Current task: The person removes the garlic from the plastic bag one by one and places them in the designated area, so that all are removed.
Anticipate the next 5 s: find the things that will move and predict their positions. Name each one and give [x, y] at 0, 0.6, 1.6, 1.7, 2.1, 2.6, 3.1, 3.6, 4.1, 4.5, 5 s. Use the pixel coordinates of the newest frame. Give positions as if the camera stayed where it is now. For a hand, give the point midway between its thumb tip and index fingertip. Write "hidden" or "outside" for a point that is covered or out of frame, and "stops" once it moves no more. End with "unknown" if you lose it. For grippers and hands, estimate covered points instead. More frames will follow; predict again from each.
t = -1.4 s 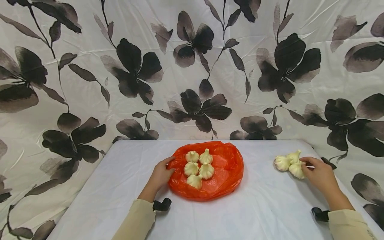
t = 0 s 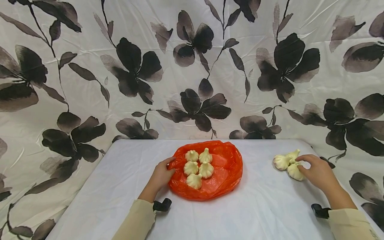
right hand: [289, 163] [263, 158] [234, 156] [232, 156] [221, 158] [213, 159] [206, 158] [200, 161] [198, 163] [200, 161] [204, 157]

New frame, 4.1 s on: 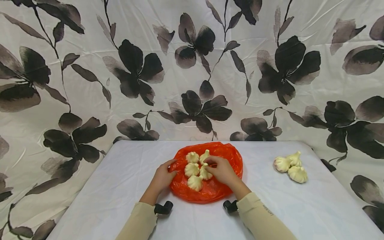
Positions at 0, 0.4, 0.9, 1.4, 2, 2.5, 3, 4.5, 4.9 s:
white garlic bulb: [206, 172] [208, 171] [212, 167] [221, 163] [241, 159] [257, 161] [270, 164] [286, 174] [285, 176]
right hand: [198, 164] [201, 162] [205, 158] [214, 153] [236, 150] [251, 150] [264, 153] [282, 167] [281, 168]

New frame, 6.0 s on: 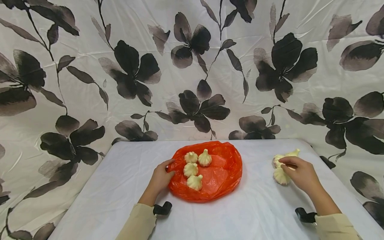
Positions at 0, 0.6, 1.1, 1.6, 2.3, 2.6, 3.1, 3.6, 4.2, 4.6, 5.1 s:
white garlic bulb: [194, 183] [194, 183] [194, 183] [194, 183] [194, 183] [194, 183] [194, 183] [194, 183] [201, 180] [208, 173] [224, 162]
right hand: [274, 163] [256, 162] [239, 164] [222, 166] [204, 170] [198, 173] [192, 177] [193, 178] [199, 171] [205, 165] [219, 153]

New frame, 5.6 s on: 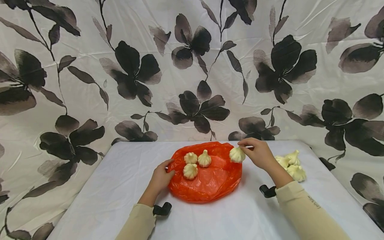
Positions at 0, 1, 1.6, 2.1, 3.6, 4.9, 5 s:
white garlic bulb: [237, 155] [257, 145] [269, 146] [276, 149] [278, 151] [280, 149] [280, 149]
right hand: [233, 146] [254, 137] [265, 139] [272, 143] [275, 144] [242, 134] [241, 134]

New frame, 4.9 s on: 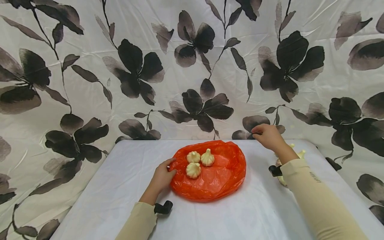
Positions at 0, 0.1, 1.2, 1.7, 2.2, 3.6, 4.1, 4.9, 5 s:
white garlic bulb: [208, 158] [208, 158] [208, 158] [208, 158] [208, 158] [208, 158] [211, 157] [225, 154] [227, 154]
right hand: [246, 134] [244, 133] [217, 138] [209, 144] [203, 148] [201, 149] [205, 148] [218, 145] [220, 144]

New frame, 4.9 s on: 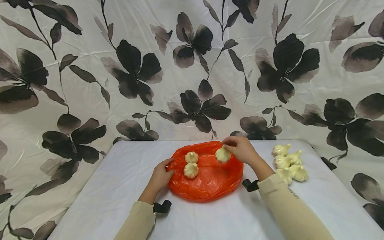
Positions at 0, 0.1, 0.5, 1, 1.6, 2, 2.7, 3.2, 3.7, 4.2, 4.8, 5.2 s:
white garlic bulb: [223, 154] [225, 154] [231, 152] [242, 149] [255, 146] [263, 147] [267, 150] [267, 152] [268, 154] stops
right hand: [216, 145] [218, 144] [226, 142] [238, 139] [252, 136] [258, 138] [262, 141] [263, 144] [264, 145] [263, 145] [253, 142] [242, 141]

